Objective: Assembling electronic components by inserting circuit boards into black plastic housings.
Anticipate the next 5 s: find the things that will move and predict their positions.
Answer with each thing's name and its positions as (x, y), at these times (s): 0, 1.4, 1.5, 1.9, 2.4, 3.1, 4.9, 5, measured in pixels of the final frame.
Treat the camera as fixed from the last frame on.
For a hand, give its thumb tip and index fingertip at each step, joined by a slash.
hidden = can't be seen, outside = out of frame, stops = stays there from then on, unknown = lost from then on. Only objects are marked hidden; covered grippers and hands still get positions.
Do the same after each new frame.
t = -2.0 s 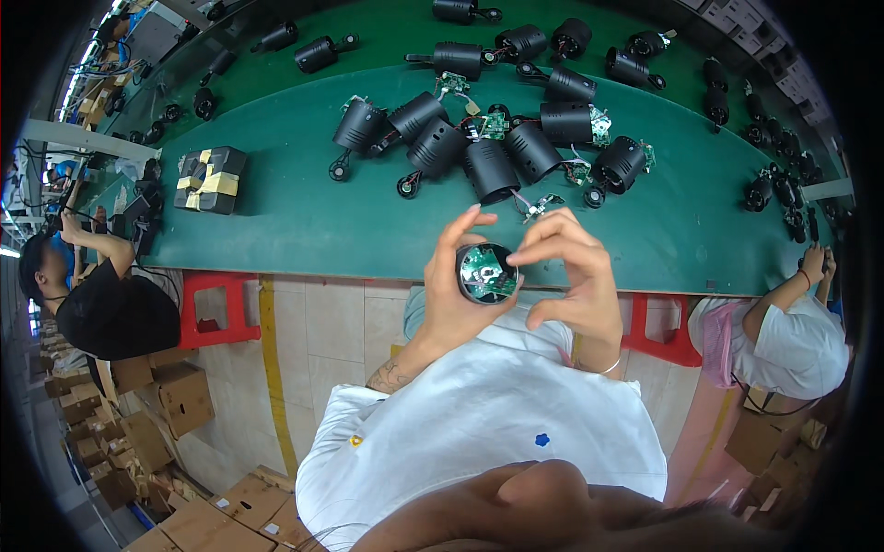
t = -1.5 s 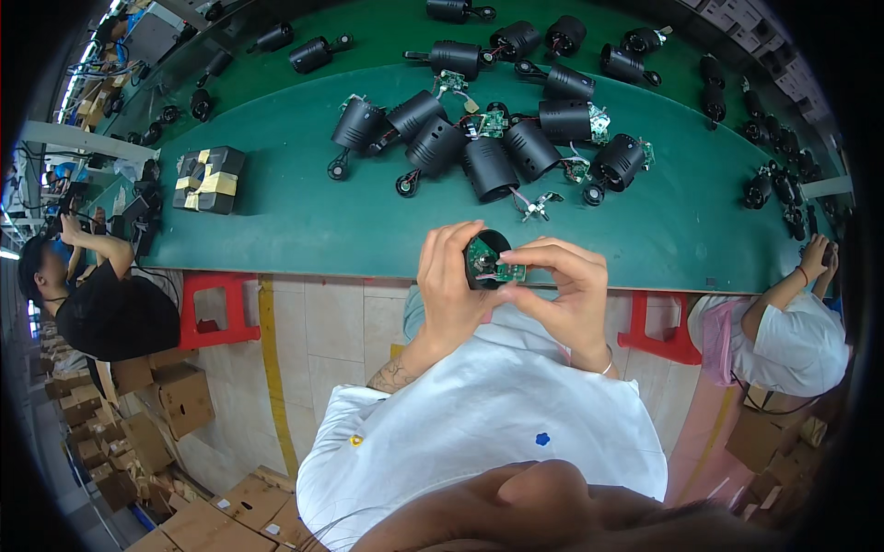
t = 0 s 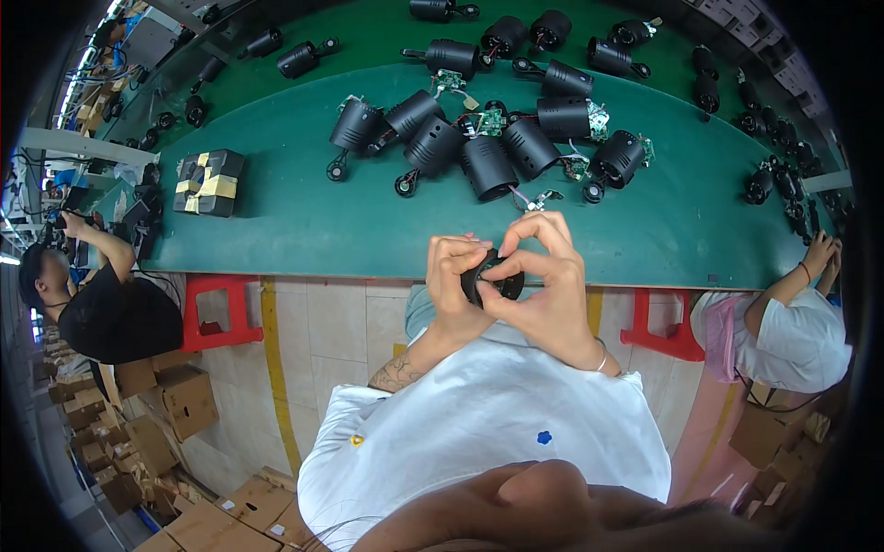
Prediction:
black cylindrical housing with wired circuit boards: (492, 279) (485, 282) (488, 278) (486, 270) (481, 284) (477, 282) (639, 63) (639, 63)
black cylindrical housing with wired circuit boards: (631, 33) (631, 33) (631, 33) (631, 33) (631, 33) (631, 33) (588, 29) (682, 17)
left hand: (506, 268)/(484, 254) (509, 278)/(484, 253) (510, 286)/(489, 250) (500, 292)/(492, 244) (487, 291)/(490, 249) (479, 286)/(487, 254) (488, 436)/(506, 379) (348, 496)/(373, 471)
right hand: (491, 290)/(492, 283) (474, 290)/(493, 238) (476, 284)/(494, 234) (477, 277)/(492, 228) (477, 273)/(485, 231) (473, 270)/(480, 235) (588, 28)/(602, 17) (684, 17)/(690, 19)

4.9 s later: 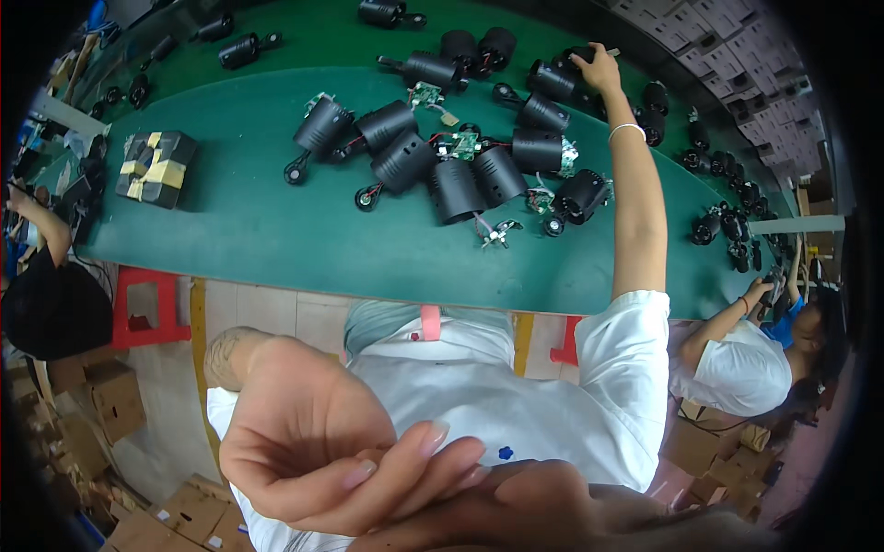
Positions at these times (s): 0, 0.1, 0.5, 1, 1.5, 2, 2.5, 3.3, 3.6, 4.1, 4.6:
black cylindrical housing with wired circuit boards: (579, 59) (680, 67) (604, 54) (595, 313) (462, 350) (459, 358) (444, 342) (442, 362) (451, 373) (452, 367) (432, 334)
left hand: (455, 500)/(473, 452) (313, 535)/(338, 517) (363, 481)/(382, 483) (307, 476)/(301, 507) (459, 373)/(464, 294) (456, 385)/(467, 315) (450, 370)/(453, 303) (454, 387)/(463, 301) (455, 381)/(473, 290) (456, 381)/(460, 276) (447, 336)/(442, 259)
right hand: (579, 58)/(596, 49) (682, 67)/(687, 69) (586, 73)/(617, 33) (545, 302)/(612, 249) (509, 337)/(520, 313) (510, 279)/(504, 263) (508, 287)/(518, 296) (477, 278)/(478, 271) (477, 299)/(487, 292) (484, 293)/(489, 291) (496, 308)/(503, 303)

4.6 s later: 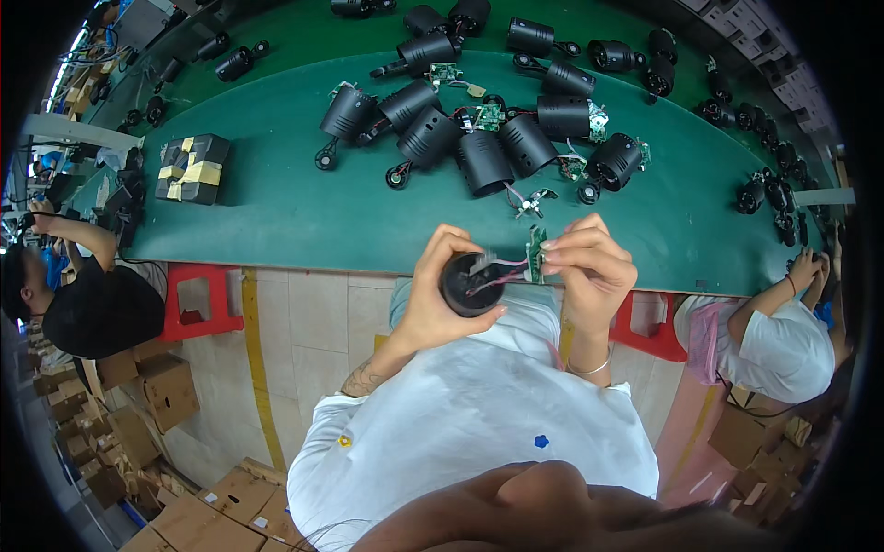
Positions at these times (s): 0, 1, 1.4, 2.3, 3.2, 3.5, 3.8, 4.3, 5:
black cylindrical housing with wired circuit boards: (471, 284) (489, 277) (481, 276) (489, 275) (478, 280) (477, 282) (491, 281) (479, 276) (481, 278)
left hand: (489, 306)/(478, 228) (520, 303)/(496, 241) (515, 263)/(487, 235) (498, 259)/(484, 238) (499, 263)/(470, 240) (499, 268)/(472, 240) (514, 284)/(484, 243) (511, 273)/(478, 246) (498, 282)/(493, 240)
right hand: (536, 268)/(541, 261) (522, 286)/(515, 289) (499, 290)/(485, 290) (495, 290)/(486, 279) (476, 292)/(476, 240) (478, 293)/(475, 242) (493, 291)/(491, 250) (495, 280)/(499, 259) (496, 285)/(495, 267)

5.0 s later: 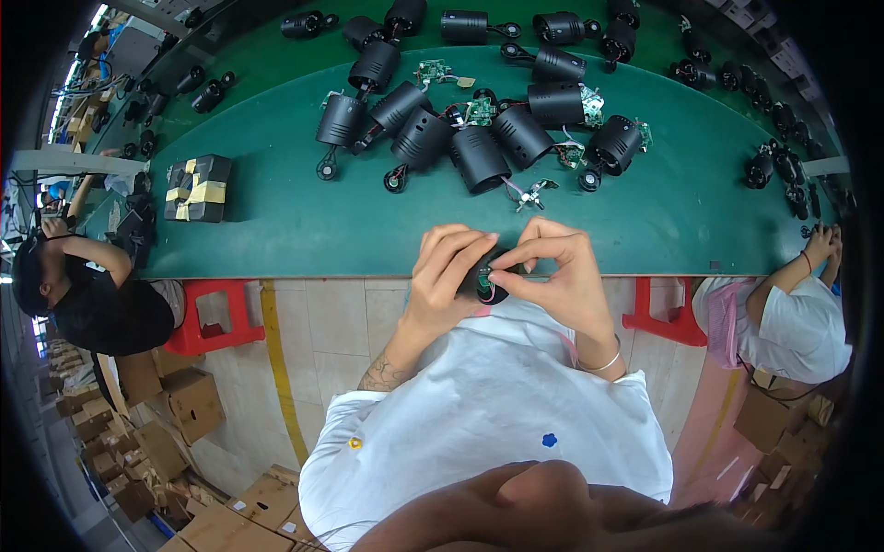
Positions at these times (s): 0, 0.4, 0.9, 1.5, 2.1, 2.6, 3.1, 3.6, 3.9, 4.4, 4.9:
black cylindrical housing with wired circuit boards: (483, 276) (483, 279) (485, 275) (490, 276) (483, 273) (478, 266) (489, 272) (640, 36) (615, 42) (635, 41) (690, 43)
black cylindrical housing with wired circuit boards: (624, 12) (624, 12) (624, 12) (624, 12) (624, 12) (624, 12) (624, 12) (624, 12) (624, 12) outside (519, 219)
left hand: (502, 278)/(492, 237) (508, 287)/(497, 246) (506, 274)/(486, 245) (505, 270)/(491, 248) (502, 270)/(482, 245) (496, 266)/(474, 237) (509, 279)/(475, 245) (477, 237)/(448, 213) (468, 235)/(445, 215) (471, 232)/(454, 215) (488, 253)/(458, 202)
right hand: (498, 282)/(496, 264) (494, 285)/(490, 273) (482, 283)/(483, 278) (490, 282)/(491, 282) (469, 282)/(493, 216) (469, 295)/(486, 220) (479, 295)/(496, 218) (642, 45)/(641, 21) (617, 27)/(608, 14) (606, 10)/outside (548, 243)/(496, 183)

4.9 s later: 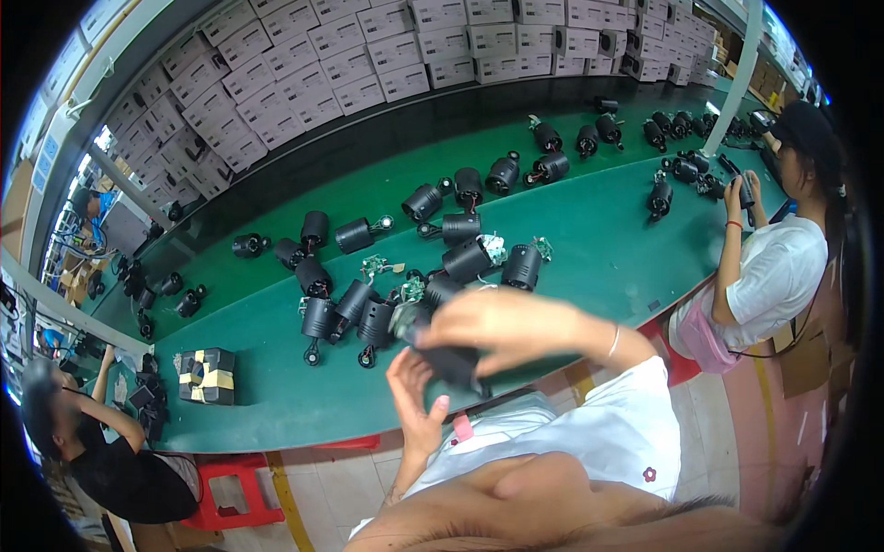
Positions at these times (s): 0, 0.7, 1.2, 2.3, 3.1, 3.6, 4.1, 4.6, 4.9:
black cylindrical housing with wired circuit boards: (449, 356) (455, 427) (467, 422) (431, 421) (468, 427) (456, 420) (460, 413) (450, 412) (448, 413)
left hand: (444, 389)/(411, 360) (457, 445)/(453, 386) (473, 434)/(444, 372) (417, 436)/(429, 366) (486, 452)/(466, 378) (475, 437)/(429, 360) (489, 433)/(445, 359) (482, 435)/(429, 365) (481, 443)/(457, 382)
right hand: (484, 366)/(428, 338) (476, 360)/(463, 351) (494, 344)/(504, 350) (458, 351)/(459, 357) (455, 369)/(479, 384) (466, 368)/(452, 373) (474, 359)/(473, 349) (477, 367)/(478, 360) (478, 375)/(480, 368)

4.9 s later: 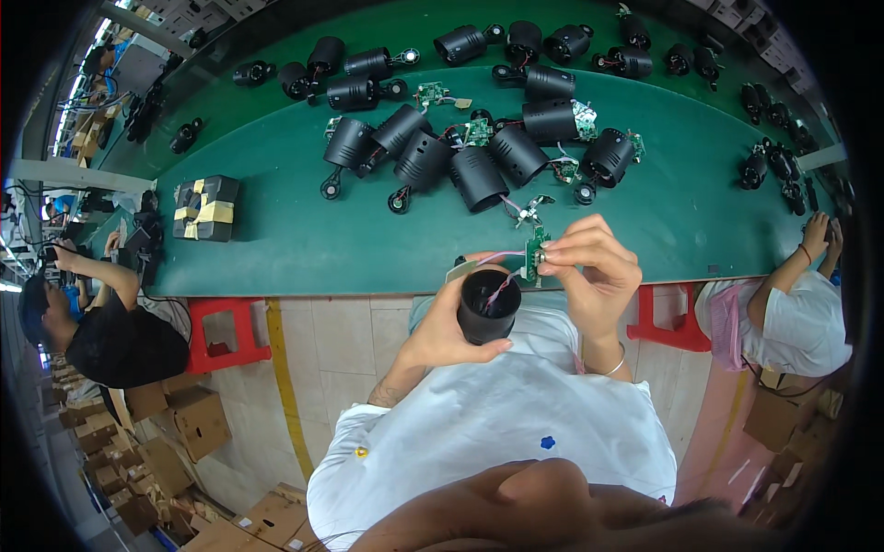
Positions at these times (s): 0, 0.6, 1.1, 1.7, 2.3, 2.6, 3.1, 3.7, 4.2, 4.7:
black cylindrical housing with wired circuit boards: (488, 305) (478, 291) (481, 292) (483, 294) (481, 288) (483, 287) (481, 320) (483, 308) (491, 290) (484, 292)
left hand: (507, 345)/(501, 262) (510, 317)/(494, 263) (513, 310)/(500, 259) (513, 301)/(502, 259) (508, 298)/(498, 259) (511, 304)/(490, 256) (503, 363)/(513, 281) (490, 329)/(509, 253) (523, 302)/(491, 232) (508, 290)/(481, 237)
right hand: (536, 268)/(545, 262) (516, 298)/(512, 298) (515, 298)/(509, 297) (505, 302)/(492, 299) (515, 299)/(507, 295) (546, 255)/(559, 264) (502, 246)/(509, 261) (544, 250)/(551, 234) (506, 293)/(509, 285) (497, 304)/(486, 299)

